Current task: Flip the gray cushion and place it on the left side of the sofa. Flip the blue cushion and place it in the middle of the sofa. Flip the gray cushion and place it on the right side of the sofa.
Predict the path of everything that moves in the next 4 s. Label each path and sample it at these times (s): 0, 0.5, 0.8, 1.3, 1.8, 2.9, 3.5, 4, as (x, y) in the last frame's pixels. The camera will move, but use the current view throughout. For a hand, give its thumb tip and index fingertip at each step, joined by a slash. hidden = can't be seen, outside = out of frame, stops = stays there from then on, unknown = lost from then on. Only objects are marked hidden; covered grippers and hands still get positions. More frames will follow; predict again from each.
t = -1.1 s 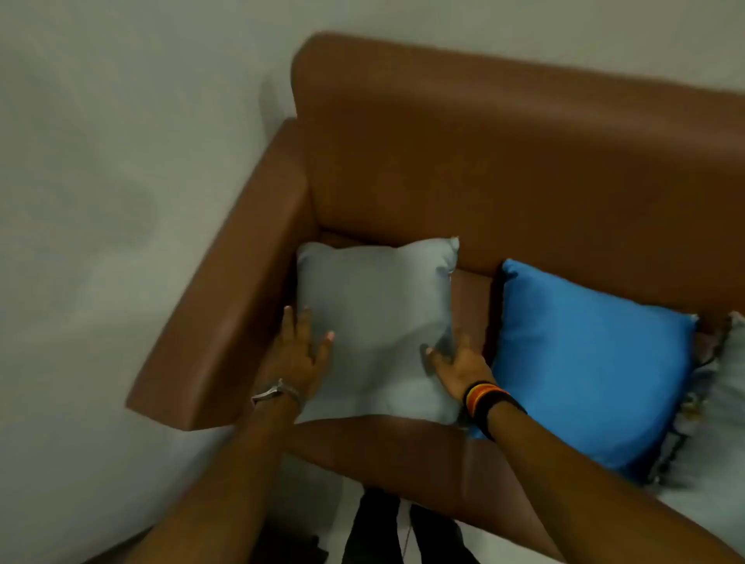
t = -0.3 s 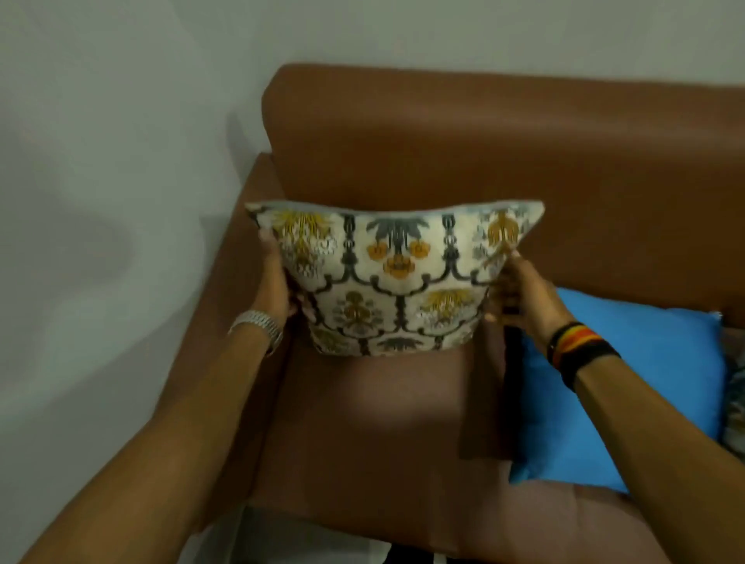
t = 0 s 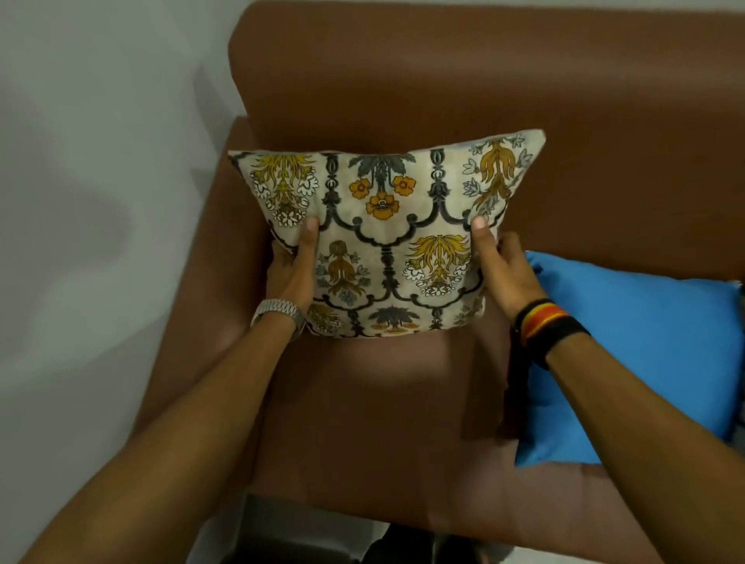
cream floral cushion with gray back: (388, 241) (371, 252) stops
blue cushion with fan-patterned front: (629, 363) (629, 363) (635, 368) (687, 395) (707, 286) (689, 280) stops
left hand: (312, 219)/(287, 226) (432, 306)/(368, 287) (595, 369)/(540, 337) (628, 343)/(585, 348) (688, 266)/(576, 260) outside outside outside
right hand: (479, 217)/(479, 236) (568, 296)/(585, 292) (710, 381)/(731, 367) outside outside outside outside outside

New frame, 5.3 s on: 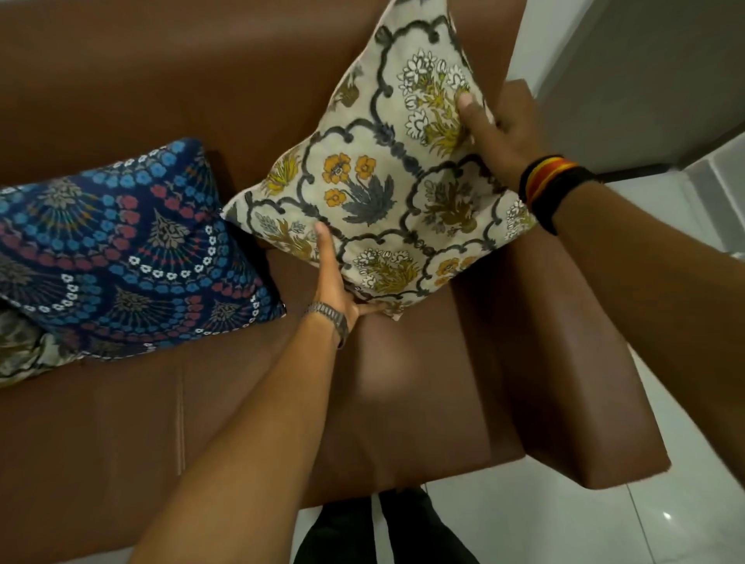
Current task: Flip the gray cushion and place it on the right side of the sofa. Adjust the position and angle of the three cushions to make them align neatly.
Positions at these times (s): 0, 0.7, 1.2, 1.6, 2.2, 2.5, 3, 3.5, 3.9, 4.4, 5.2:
cream floral cushion with gray back: (23, 349) (23, 349) (23, 349) (23, 349) (23, 349) (23, 349) outside outside outside outside outside
blue cushion with fan-patterned front: (122, 256) (122, 256) (66, 256) (59, 244) (64, 230) (64, 230) (64, 230) (64, 230) (64, 230) (64, 230) (59, 211)
cream floral cushion with gray back: (390, 186) (408, 197) stops
left hand: (320, 219)/(356, 233) (20, 341)/(37, 351) outside/(45, 304) outside/(88, 310) outside outside outside outside outside outside/(31, 347) (44, 288)/(86, 288)
right hand: (460, 73)/(459, 113) (244, 253)/(268, 249) (49, 190)/(145, 213) outside/(48, 175) outside outside outside outside outside outside (33, 234)/(129, 151)

